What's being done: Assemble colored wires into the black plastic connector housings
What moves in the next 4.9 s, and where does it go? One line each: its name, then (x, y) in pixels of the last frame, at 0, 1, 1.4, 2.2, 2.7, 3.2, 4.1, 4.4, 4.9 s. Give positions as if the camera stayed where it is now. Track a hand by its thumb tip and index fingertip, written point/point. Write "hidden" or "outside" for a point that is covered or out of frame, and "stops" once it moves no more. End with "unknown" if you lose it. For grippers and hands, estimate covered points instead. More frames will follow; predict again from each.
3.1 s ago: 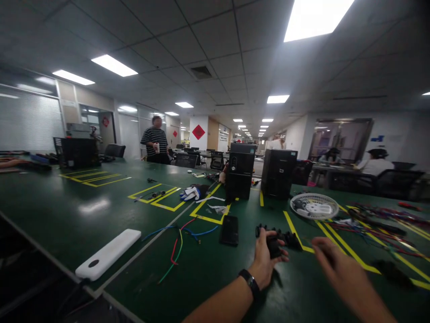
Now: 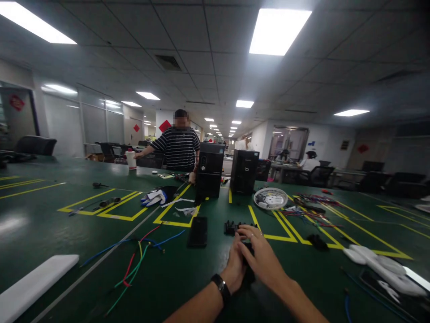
black connector housing: (247, 269) (267, 232) stops
black connector housing: (314, 240) (314, 240) (314, 240) (254, 249) (249, 251) (239, 238) (238, 241) (239, 242) (241, 244)
short blue wire: (347, 307) (347, 307) (347, 307) (347, 307) (335, 284) hidden hidden hidden hidden
left hand: (238, 234)/(247, 238) (244, 237)/(243, 232) (244, 237)/(243, 232) (246, 236)/(247, 236) (244, 236)/(245, 234) (237, 229)/(241, 228) (233, 228)/(237, 229) stops
right hand: (238, 246)/(233, 233) (272, 237)/(265, 228) (274, 234)/(270, 221) (257, 254)/(255, 239) (340, 294)/(339, 294) (251, 248)/(249, 246) (243, 241)/(240, 242) stops

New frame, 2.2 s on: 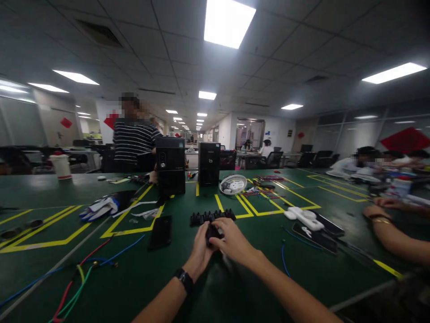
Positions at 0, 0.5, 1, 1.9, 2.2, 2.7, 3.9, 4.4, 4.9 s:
black connector housing: (214, 233) (211, 236) (206, 225) (200, 231) (202, 231) (203, 233) (204, 235) (213, 240) (211, 255)
short blue wire: (284, 258) (277, 241) hidden hidden hidden hidden hidden hidden (133, 266)
left hand: (208, 224)/(210, 223) (206, 224)/(208, 223) (199, 220)/(205, 217) (195, 219)/(201, 220) (197, 221)/(201, 220) (198, 222)/(203, 222) (199, 219)/(204, 223) (201, 221)/(208, 224) (200, 224)/(210, 226)
right hand: (218, 237)/(216, 224) (281, 247)/(281, 247) (214, 233)/(213, 232) (205, 229)/(203, 231) (205, 228)/(206, 232) (207, 230)/(205, 231) (208, 228)/(204, 226) (216, 210)/(217, 209) (188, 226)/(185, 220)

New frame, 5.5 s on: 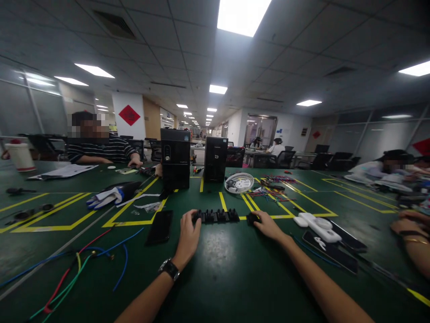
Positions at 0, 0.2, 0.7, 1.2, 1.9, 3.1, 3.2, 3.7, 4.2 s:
black connector housing: (197, 216) (199, 216) (199, 216) (248, 218) stops
black connector housing: (208, 216) (208, 216) (212, 216) (260, 216) stops
black connector housing: (221, 216) (221, 216) (224, 216) (271, 215) stops
black connector housing: (232, 215) (232, 215) (235, 215) (282, 214) (278, 214) stops
black connector housing: (252, 218) (245, 215) (247, 215) (294, 214) (288, 214) stops
red wire: (69, 269) (69, 269) (69, 269) (69, 269) (69, 269) (129, 256) (136, 260) (265, 268) (330, 264)
green wire: (67, 292) (67, 292) (67, 292) (67, 292) (67, 292) hidden hidden (322, 270) (346, 266)
blue wire: (124, 241) (124, 241) (124, 241) (124, 241) (124, 241) (86, 246) (87, 249) (253, 254) (265, 244)
short blue wire: (124, 266) (124, 266) (124, 266) (124, 266) (124, 266) hidden hidden (249, 243) hidden
teal wire: (316, 255) (316, 255) (316, 255) (302, 242) (228, 232) hidden hidden hidden hidden
left hand: (199, 219)/(198, 212) (199, 221)/(196, 213) (200, 221)/(196, 210) (245, 221)/(241, 208) (82, 249)/(77, 238) (14, 279)/(37, 256) outside/(24, 257) (154, 250)/(164, 236) (251, 220)/(245, 207)
right hand: (256, 221)/(251, 213) (250, 218)/(243, 211) (256, 212)/(253, 200) (305, 245)/(301, 240) (230, 233)/(229, 236) (73, 278)/(64, 275) (81, 285)/(70, 286) (283, 267)/(271, 272) (275, 238)/(271, 232)

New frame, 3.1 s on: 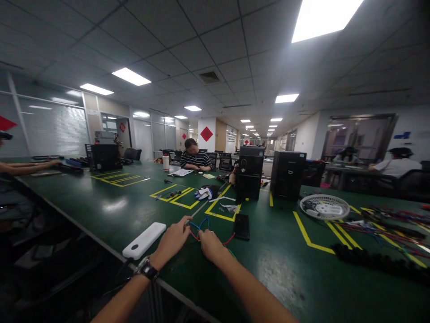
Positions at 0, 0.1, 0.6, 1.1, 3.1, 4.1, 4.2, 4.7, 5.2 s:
black connector housing: (341, 251) (341, 251) (341, 251) (341, 254) (280, 241) (279, 239) (282, 239) (288, 238) (290, 239)
red wire: (229, 240) (235, 245) outside outside outside stops
long blue wire: (181, 225) (181, 225) (181, 225) (181, 225) (235, 226) hidden hidden hidden hidden
blue wire: (204, 223) (205, 226) (360, 304) (385, 305) (398, 302) stops
short blue wire: hidden hidden (353, 284) hidden hidden (365, 286) stops
left hand: (190, 227)/(194, 219) (188, 224)/(191, 218) (252, 242)/(255, 236) (351, 260)/(339, 240) (293, 252)/(279, 234) (275, 230)/(275, 227) (276, 230)/(276, 227) (285, 234)/(285, 229) (289, 238)/(289, 230)
right hand: (204, 240)/(199, 236) (209, 246)/(203, 243) outside (406, 304)/(396, 292) (213, 231)/(209, 227) (296, 241)/(294, 247) (295, 243)/(292, 251) (293, 251)/(292, 264) (292, 249)/(291, 265)

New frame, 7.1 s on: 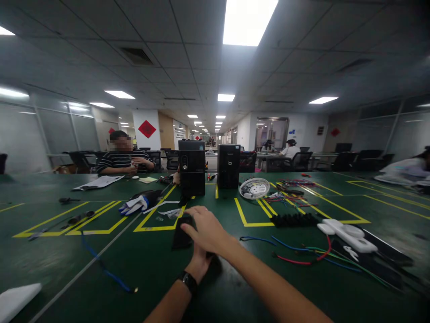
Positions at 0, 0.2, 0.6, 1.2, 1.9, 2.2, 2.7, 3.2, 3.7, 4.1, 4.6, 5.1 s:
black connector housing: hidden (214, 244) (227, 222) stops
black connector housing: (279, 221) (279, 221) (279, 221) (266, 219) (221, 235) (224, 235) (221, 232) (222, 234) (222, 233) (222, 234) (227, 236) (230, 241)
left hand: (201, 225)/(209, 227) (203, 224)/(208, 227) (225, 237)/(227, 227) (234, 229)/(232, 220) (216, 225)/(220, 228) (219, 226)/(222, 224) (218, 222)/(222, 218) (220, 223)/(221, 217) (218, 223)/(223, 219) (218, 223)/(223, 220) (226, 228)/(230, 225) (225, 228)/(231, 230)
right hand: (179, 228)/(181, 213) (212, 255)/(208, 232) (231, 221)/(232, 210) (263, 222)/(266, 214) (254, 238)/(252, 232) (242, 236)/(241, 240) (228, 238)/(231, 251) (229, 237)/(234, 251) (228, 238)/(234, 252) (229, 237)/(235, 252) (228, 245)/(233, 258) (230, 250)/(232, 261)

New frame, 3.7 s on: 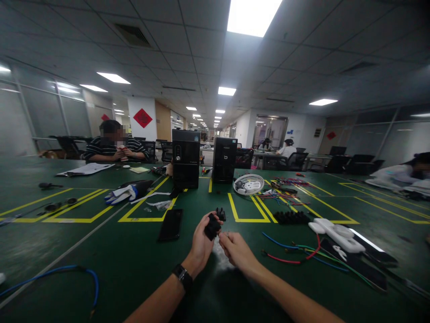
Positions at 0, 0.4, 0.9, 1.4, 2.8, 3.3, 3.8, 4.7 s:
black connector housing: (212, 227) (212, 228) (217, 230) (220, 236) (199, 233) (239, 216) (229, 215) (229, 215)
black connector housing: (281, 218) (281, 218) (281, 218) (281, 218) (281, 218) (281, 218) (258, 224) (220, 235)
left hand: (209, 217)/(214, 213) (208, 217)/(215, 214) (217, 222)/(221, 219) (215, 222)/(222, 224) (199, 220)/(205, 221) (206, 218)/(205, 215) (208, 220)/(209, 216) (218, 224)/(219, 223)
right hand: (219, 233)/(224, 247) (219, 232)/(224, 247) (218, 240)/(222, 253) (219, 245)/(221, 256) (187, 241)/(186, 222) (238, 217)/(235, 211) (247, 207)/(248, 201) (253, 225)/(250, 220)

